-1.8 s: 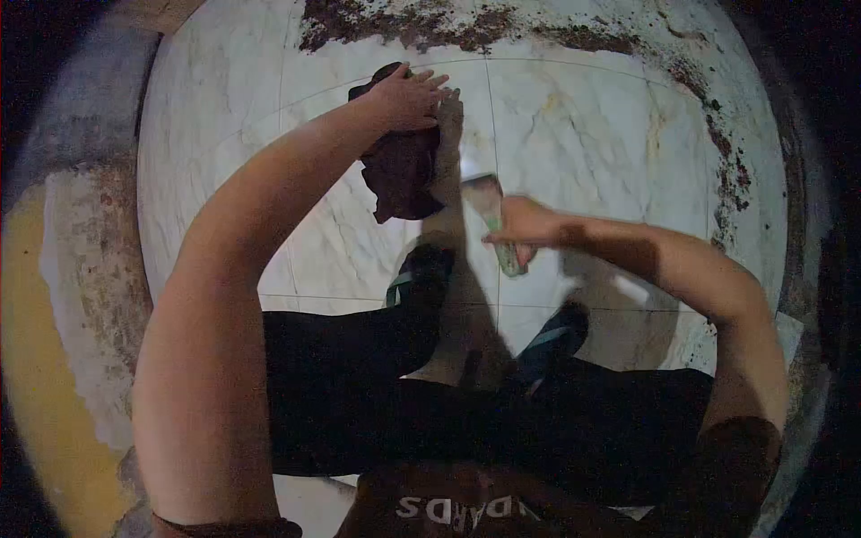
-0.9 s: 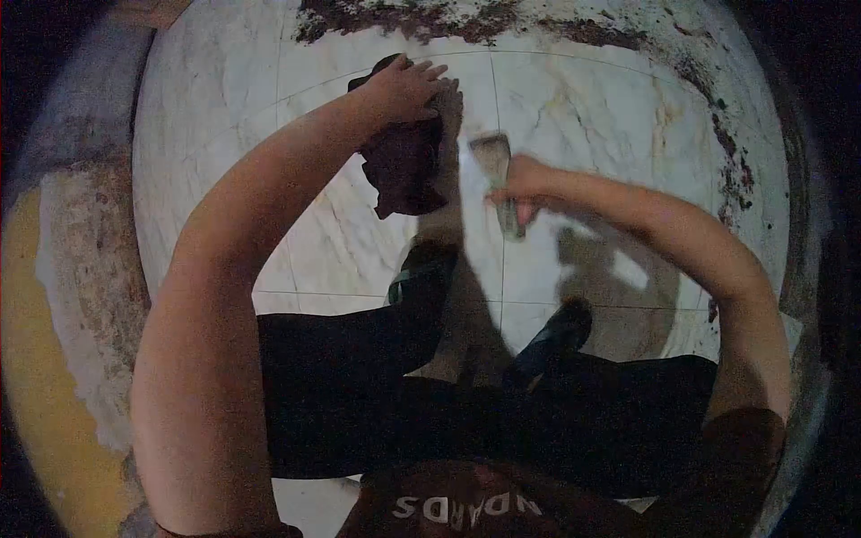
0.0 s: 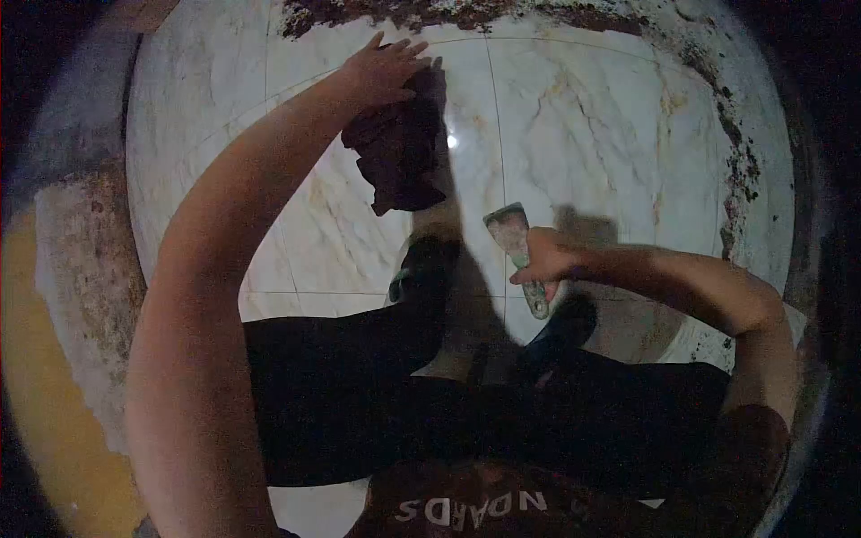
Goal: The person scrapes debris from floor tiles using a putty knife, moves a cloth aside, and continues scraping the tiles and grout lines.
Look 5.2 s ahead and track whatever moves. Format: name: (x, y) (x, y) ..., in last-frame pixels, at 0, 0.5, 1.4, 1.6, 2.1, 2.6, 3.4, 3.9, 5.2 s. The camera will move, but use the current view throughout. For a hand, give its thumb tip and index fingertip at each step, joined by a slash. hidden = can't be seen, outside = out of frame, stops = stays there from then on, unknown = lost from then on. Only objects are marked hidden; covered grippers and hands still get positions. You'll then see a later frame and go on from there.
putty knife with green handle: (519, 256) (513, 232) (531, 144) (532, 111) (512, 58) (543, 95) (669, 240) (670, 260) (655, 244)
left hand: (410, 88)/(430, 55) (411, 79)/(426, 45) (426, 77)/(443, 45) (441, 78)/(462, 44) (413, 84)/(429, 51) (424, 83)/(434, 69) (500, 108)/(531, 83) (619, 210)/(632, 175) (609, 206)/(617, 169)
right hand: (524, 277)/(533, 256) (502, 252)/(508, 236) (521, 157)/(540, 155) (520, 124)/(542, 128) (498, 55)/(519, 66) (539, 112)/(555, 105) (675, 255)/(687, 255) (661, 268)/(677, 261) (646, 251)/(655, 248)

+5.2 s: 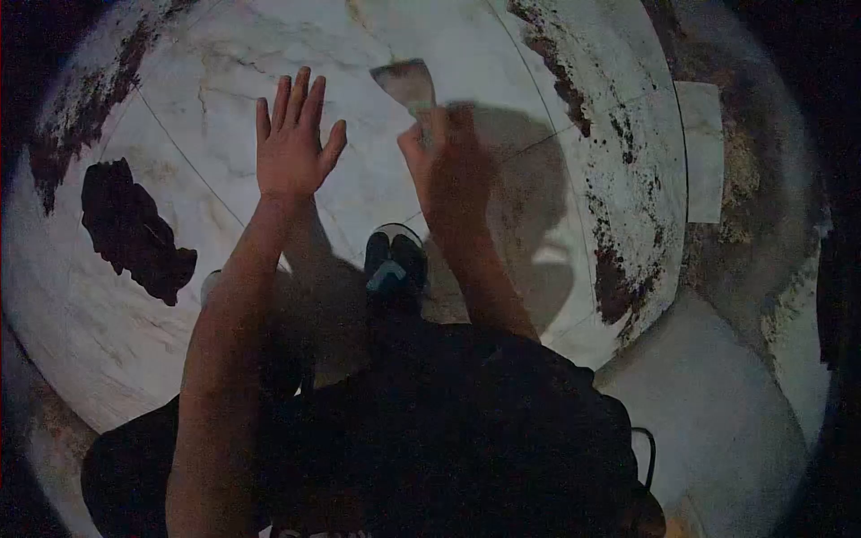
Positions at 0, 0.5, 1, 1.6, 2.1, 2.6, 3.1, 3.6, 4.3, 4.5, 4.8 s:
putty knife with green handle: (425, 116) (432, 135) (452, 137) (427, 126) (420, 110) (420, 110) (423, 101) (420, 100) (418, 94) (409, 45) (414, 97)
right hand: (419, 133)/(427, 121) (429, 164)/(440, 149) (444, 165)/(456, 143) (418, 143)/(426, 121) (413, 124)/(428, 112) (409, 123)/(423, 112) (407, 110)/(425, 108) (409, 116)/(423, 109) (412, 114)/(423, 113) (404, 63)/(417, 63) (404, 111)/(418, 104)

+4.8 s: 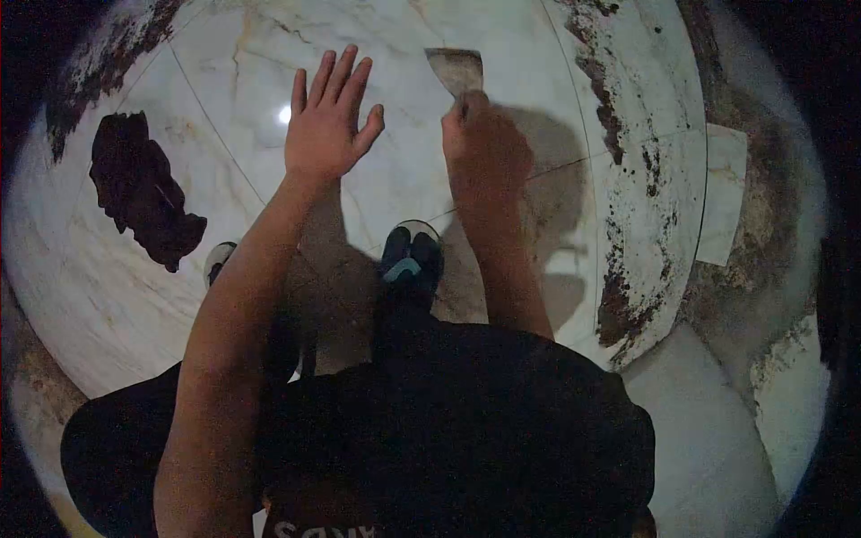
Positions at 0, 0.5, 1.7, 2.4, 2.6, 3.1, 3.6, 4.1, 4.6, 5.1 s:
putty knife with green handle: (465, 97) (455, 174) (444, 77) (435, 96) (434, 115) (437, 108) (440, 129) (437, 115) (436, 109) (434, 93)
right hand: (453, 110)/(467, 105) (454, 185)/(467, 183) (430, 92)/(448, 86) (427, 106)/(441, 111) (423, 130)/(437, 131) (425, 126)/(441, 127) (438, 144)/(453, 157) (429, 130)/(443, 122) (426, 121)/(439, 123) (420, 107)/(435, 115)

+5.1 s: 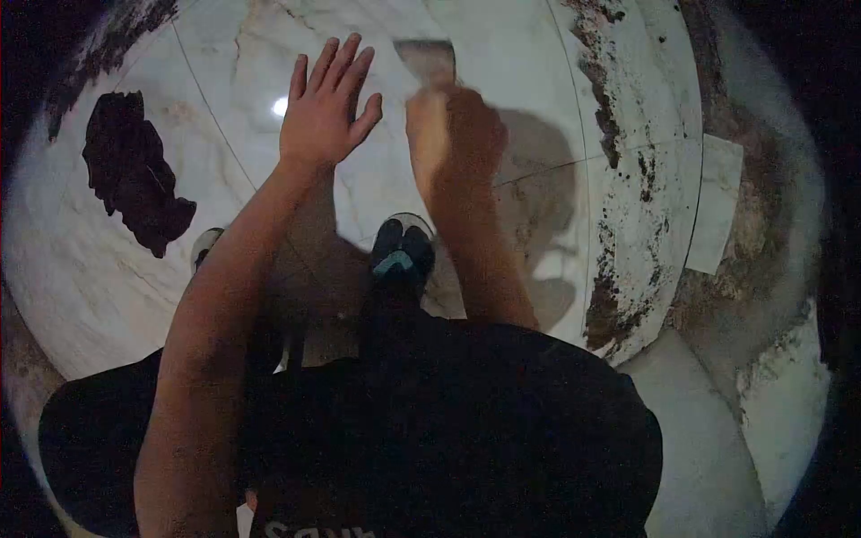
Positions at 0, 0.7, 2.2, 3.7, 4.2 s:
putty knife with green handle: (436, 85) (438, 46) (418, 33) (493, 45) (478, 74)
right hand: (422, 97)/(436, 107) (425, 54)/(441, 65) (402, 51)/(413, 48) (490, 51)/(506, 52) (478, 72)/(502, 87)

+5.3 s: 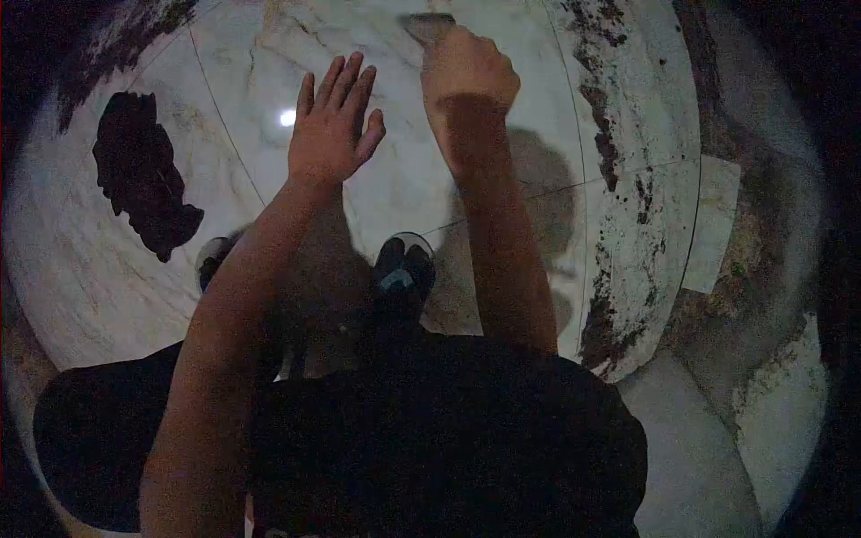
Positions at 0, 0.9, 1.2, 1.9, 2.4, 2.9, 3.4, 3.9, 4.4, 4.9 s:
putty knife with green handle: (439, 40) (412, 45) (443, 73) (429, 4) outside outside outside (454, 2) (496, 4) (495, 14)
right hand: (428, 54)/(449, 61) (403, 65)/(413, 67) (443, 78)/(458, 86) (426, 14)/(433, 20) outside/(452, 2) outside outside outside/(479, 1) (496, 6)/(514, 13) (482, 5)/(500, 8)

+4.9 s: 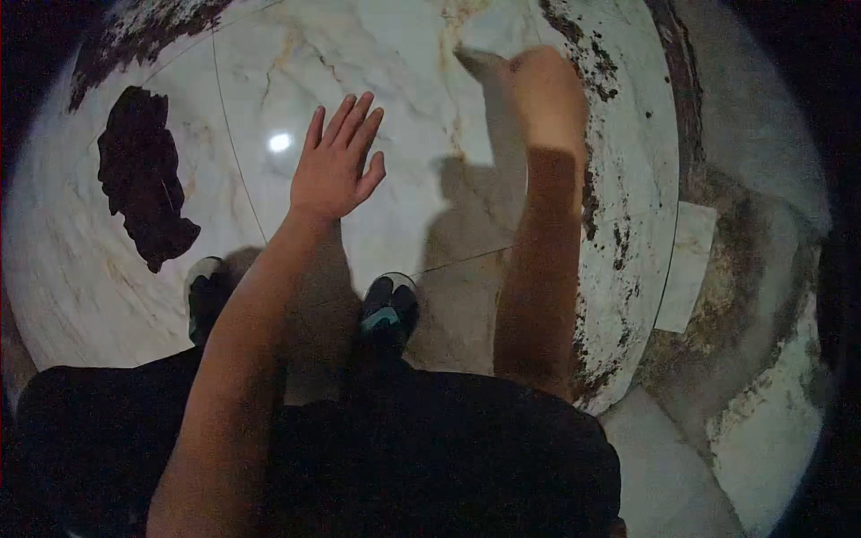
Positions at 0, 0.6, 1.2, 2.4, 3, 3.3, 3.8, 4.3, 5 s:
putty knife with green handle: (503, 71) (469, 94) (438, 21) (501, 37) (488, 41) (505, 20) (498, 18) (512, 24) (540, 25)
right hand: (493, 62)/(508, 65) (474, 97)/(475, 107) (431, 21)/(451, 26) (498, 30)/(517, 40) (477, 40)/(497, 46) (504, 14)/(517, 21) (497, 14)/(505, 21) (506, 22)/(519, 24) (536, 13)/(551, 26)

